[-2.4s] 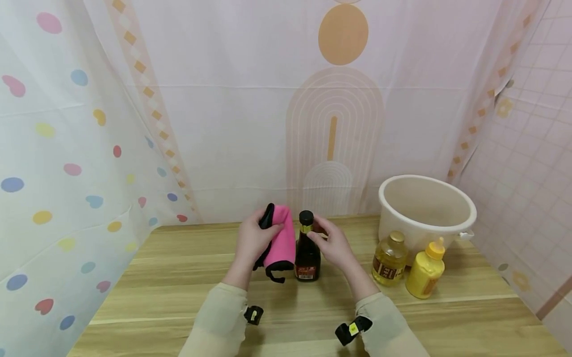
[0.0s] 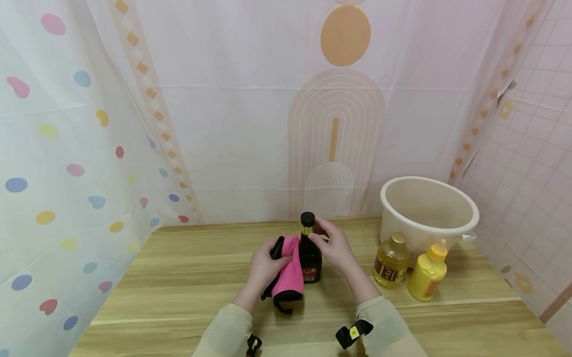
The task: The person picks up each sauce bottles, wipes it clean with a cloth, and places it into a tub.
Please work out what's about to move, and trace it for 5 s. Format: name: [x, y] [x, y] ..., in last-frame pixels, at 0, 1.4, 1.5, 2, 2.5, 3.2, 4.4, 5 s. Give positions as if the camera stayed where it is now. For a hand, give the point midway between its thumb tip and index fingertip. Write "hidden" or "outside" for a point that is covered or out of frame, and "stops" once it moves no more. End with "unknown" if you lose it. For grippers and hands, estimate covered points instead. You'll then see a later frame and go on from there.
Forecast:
pink cloth with black trim: [288, 272] [281, 281] [279, 280] [266, 267] [263, 266] [262, 266] [276, 252] [293, 246]
left hand: [277, 251] [270, 259] [267, 257] [253, 247] [248, 245] [247, 246] [259, 230] [277, 221]

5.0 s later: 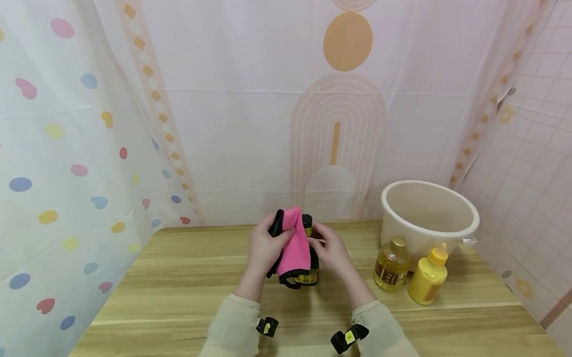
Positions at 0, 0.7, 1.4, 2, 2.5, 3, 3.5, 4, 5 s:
pink cloth with black trim: [294, 248] [295, 257] [288, 266] [285, 276] [282, 282] [280, 252] [292, 253] [291, 260] [285, 271]
left hand: [279, 223] [280, 234] [276, 244] [274, 255] [273, 259] [268, 228] [278, 230] [278, 237] [273, 251]

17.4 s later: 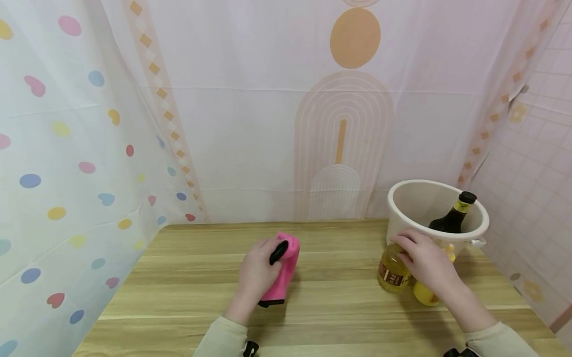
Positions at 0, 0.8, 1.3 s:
clear bottle of yellow oil: [393, 267] [345, 266] [320, 267]
right hand: [379, 245] [333, 241] [304, 244]

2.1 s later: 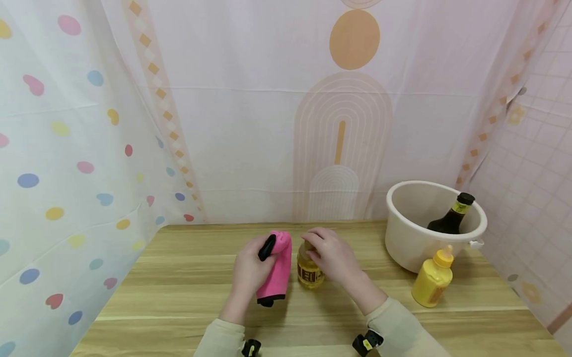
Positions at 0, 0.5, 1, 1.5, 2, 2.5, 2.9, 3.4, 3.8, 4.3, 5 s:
pink cloth with black trim: [278, 267] [282, 264] [292, 264] [294, 265] [292, 266] [291, 271] [290, 274] [289, 279] [288, 285] [282, 268] [294, 261]
left hand: [265, 244] [269, 240] [279, 239] [284, 241] [282, 243] [279, 249] [279, 253] [279, 259] [279, 264] [270, 246] [286, 237]

